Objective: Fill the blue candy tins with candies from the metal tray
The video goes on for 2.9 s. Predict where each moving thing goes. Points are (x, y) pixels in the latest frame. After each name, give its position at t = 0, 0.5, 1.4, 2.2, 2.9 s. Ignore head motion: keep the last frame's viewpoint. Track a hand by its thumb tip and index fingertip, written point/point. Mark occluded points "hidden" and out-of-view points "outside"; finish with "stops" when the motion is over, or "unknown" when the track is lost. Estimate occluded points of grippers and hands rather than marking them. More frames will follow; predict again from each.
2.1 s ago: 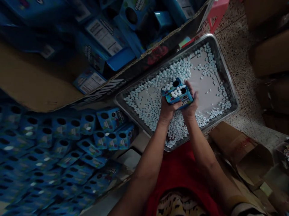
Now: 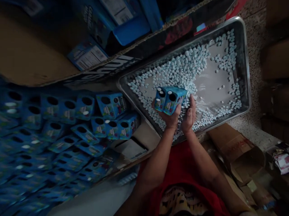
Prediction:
pair of blue candy tins: hidden (169, 101) (173, 108) (162, 109) (160, 110)
handful of pale blue candies: hidden (200, 108) (187, 104) hidden hidden
right hand: (189, 111)/(189, 96) (206, 96)/(203, 101) (217, 85)/(192, 99) (171, 72)/(179, 63) (197, 101)/(187, 113)

